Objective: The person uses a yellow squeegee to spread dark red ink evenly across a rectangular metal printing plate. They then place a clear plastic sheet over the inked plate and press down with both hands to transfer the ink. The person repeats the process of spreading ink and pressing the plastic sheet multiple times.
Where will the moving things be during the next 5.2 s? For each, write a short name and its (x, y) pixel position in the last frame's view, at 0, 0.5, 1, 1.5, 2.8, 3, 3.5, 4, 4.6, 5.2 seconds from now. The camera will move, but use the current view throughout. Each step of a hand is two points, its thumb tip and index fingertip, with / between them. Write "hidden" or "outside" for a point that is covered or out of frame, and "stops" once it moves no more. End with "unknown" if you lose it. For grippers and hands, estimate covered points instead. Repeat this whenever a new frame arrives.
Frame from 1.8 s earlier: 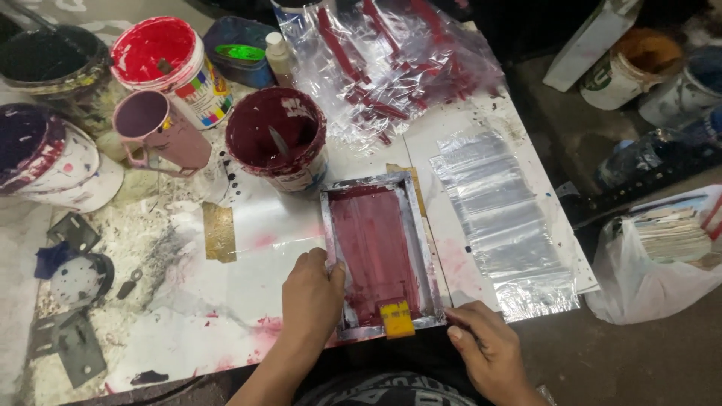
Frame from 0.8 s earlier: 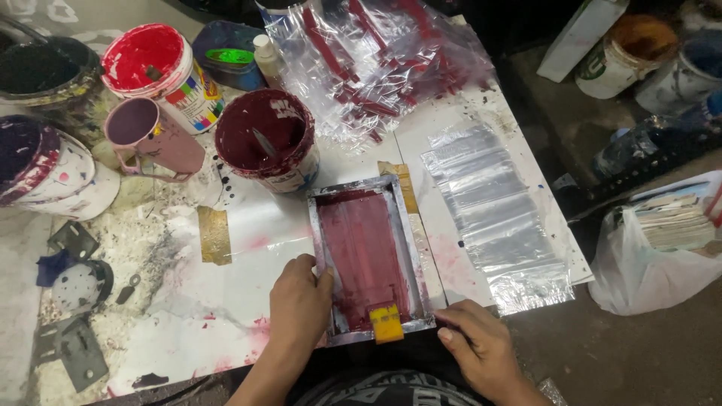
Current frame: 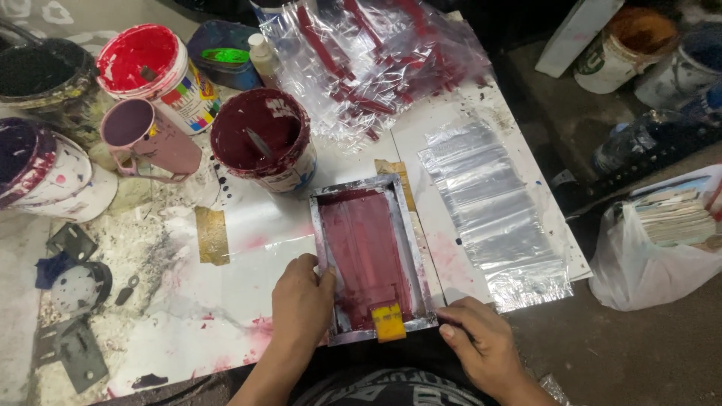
rectangular metal printing screen frame: (370, 258) (370, 258) (371, 260) (370, 259) (348, 257) (348, 257) (357, 257) stops
yellow squeegee: (388, 321) (388, 321) (388, 321) (388, 321) (388, 321) (383, 319) (383, 300) (390, 293) (382, 269) (363, 221)
left hand: (328, 270)/(320, 268) (328, 268)/(321, 265) (329, 269)/(321, 267) (330, 269)/(319, 264) (313, 332)/(311, 318) (327, 312)/(312, 275) (361, 333)/(326, 265) (363, 340)/(330, 270) stops
right hand: (443, 326)/(436, 311) (444, 325)/(436, 309) (445, 325)/(436, 310) (442, 323)/(435, 309) (436, 310)/(439, 281) (390, 344)/(389, 309) (383, 307)/(380, 294) (395, 298)/(386, 288) (380, 271)/(376, 274) (361, 220)/(361, 215)

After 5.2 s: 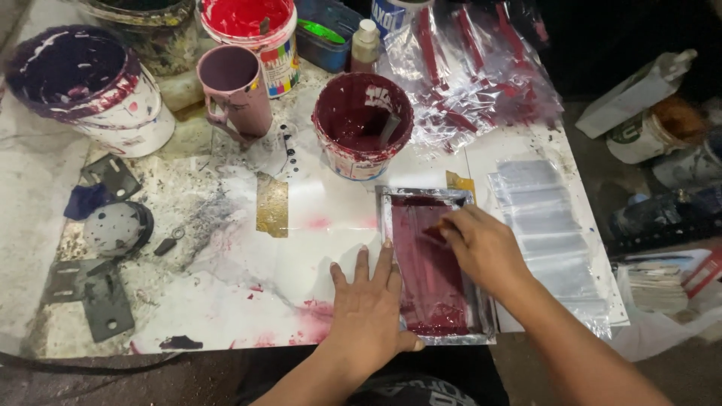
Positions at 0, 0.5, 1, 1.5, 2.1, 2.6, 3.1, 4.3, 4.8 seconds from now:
yellow squeegee: (440, 230) (430, 212) (437, 287) (434, 325) (444, 231) (433, 206) (441, 220) (428, 212) (430, 275)
right hand: (445, 229)/(443, 224) (436, 213)/(434, 211) (444, 286)/(447, 293) (430, 327)/(434, 328) (449, 231)/(440, 229) (436, 213)/(439, 209) (450, 219)/(447, 215) (437, 215)/(436, 212) (447, 282)/(430, 269)

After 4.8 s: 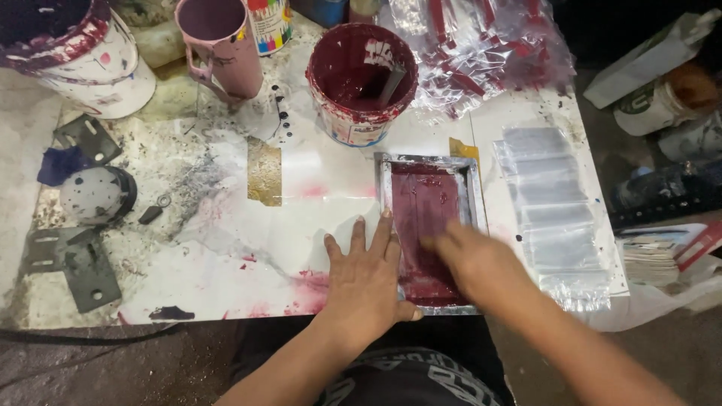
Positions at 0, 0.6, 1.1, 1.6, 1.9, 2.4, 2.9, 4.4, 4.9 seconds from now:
rectangular metal printing screen frame: (431, 232) (436, 233) (434, 234) (436, 233) (432, 232) (433, 233) (434, 234) (438, 231) (352, 247)
yellow squeegee: (431, 246) (444, 190) (438, 179) (429, 170) (430, 246) (436, 291) (450, 295) (388, 306) (388, 306)
left hand: (421, 316)/(394, 242) (422, 317)/(397, 245) (422, 317)/(394, 245) (423, 317)/(395, 241) (420, 316)/(396, 243) (420, 315)/(395, 242) (422, 314)/(393, 237) (385, 235)/(377, 245) (302, 254)/(291, 252)
right hand: (449, 253)/(431, 240) (448, 193)/(447, 191) (443, 181)/(443, 189) (438, 168)/(441, 169) (441, 250)/(430, 239) (440, 302)/(435, 292) (446, 309)/(443, 307) (492, 226)/(499, 239) (509, 228)/(502, 229)

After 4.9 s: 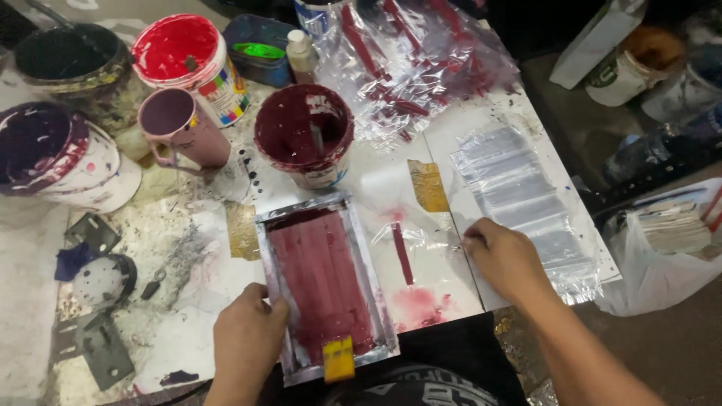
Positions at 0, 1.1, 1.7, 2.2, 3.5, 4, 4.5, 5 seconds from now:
rectangular metal printing screen frame: (323, 286) (346, 276) (347, 275) stops
yellow squeegee: (338, 358) (338, 358) (338, 358) (338, 358) (338, 358) (325, 332) (307, 227) (332, 337)
left hand: (279, 302)/(272, 301) (304, 289)/(296, 297) (302, 288)/(293, 302) (303, 288)/(293, 302) (303, 287)/(285, 277) (338, 331)/(308, 288) (343, 354)/(310, 288) (345, 352)/(312, 289)
right hand: (469, 239)/(466, 239) (421, 345)/(413, 322) (419, 345)/(413, 322) (419, 345)/(413, 323) (398, 361)/(396, 328) (353, 333)/(349, 325) (326, 224)/(326, 218) (358, 337)/(368, 341)

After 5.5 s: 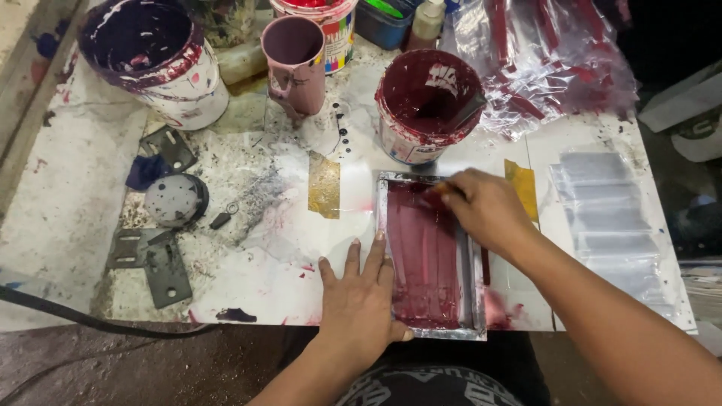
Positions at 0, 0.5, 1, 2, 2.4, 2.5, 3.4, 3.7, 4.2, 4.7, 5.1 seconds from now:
yellow squeegee: (440, 192) (430, 293) (426, 186) (429, 254) (437, 244) (443, 212) (434, 200) (434, 208) (432, 204) (430, 190) (428, 284)
right hand: (446, 193)/(441, 190) (443, 310)/(428, 296) (436, 191)/(421, 184) (448, 276)/(426, 254) (439, 250)/(433, 247) (442, 210)/(444, 199) (432, 204)/(436, 200) (434, 204)/(437, 198) (433, 208)/(435, 208) (442, 193)/(439, 193) (449, 305)/(429, 285)

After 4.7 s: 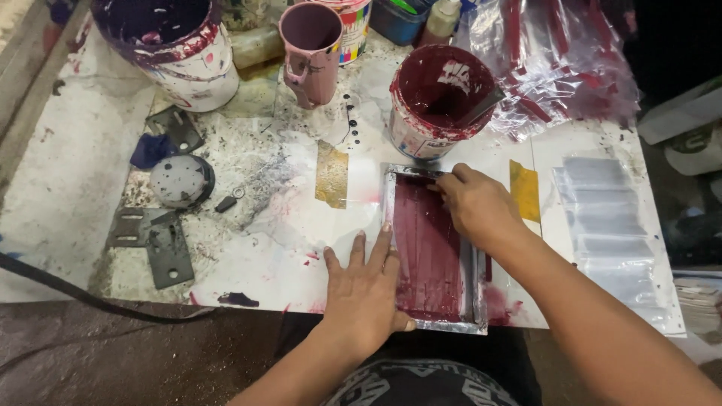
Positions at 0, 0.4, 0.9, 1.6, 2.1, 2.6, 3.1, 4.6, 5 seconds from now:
yellow squeegee: (437, 187) (431, 279) (452, 198) (445, 192) (419, 181) (431, 286) (433, 211) (432, 320) (432, 320)
left hand: (414, 327)/(394, 263) (414, 325)/(393, 256) (414, 328)/(393, 256) (414, 326)/(392, 258) (414, 328)/(392, 258) (413, 326)/(392, 257) (414, 326)/(392, 258) (391, 257)/(372, 235) (399, 253)/(374, 253)
right hand: (449, 190)/(446, 190) (452, 300)/(434, 280) (454, 204)/(457, 201) (448, 199)/(448, 187) (428, 182)/(429, 179) (438, 295)/(433, 288) (450, 218)/(429, 202) (544, 277)/(536, 257) (541, 280)/(531, 264)

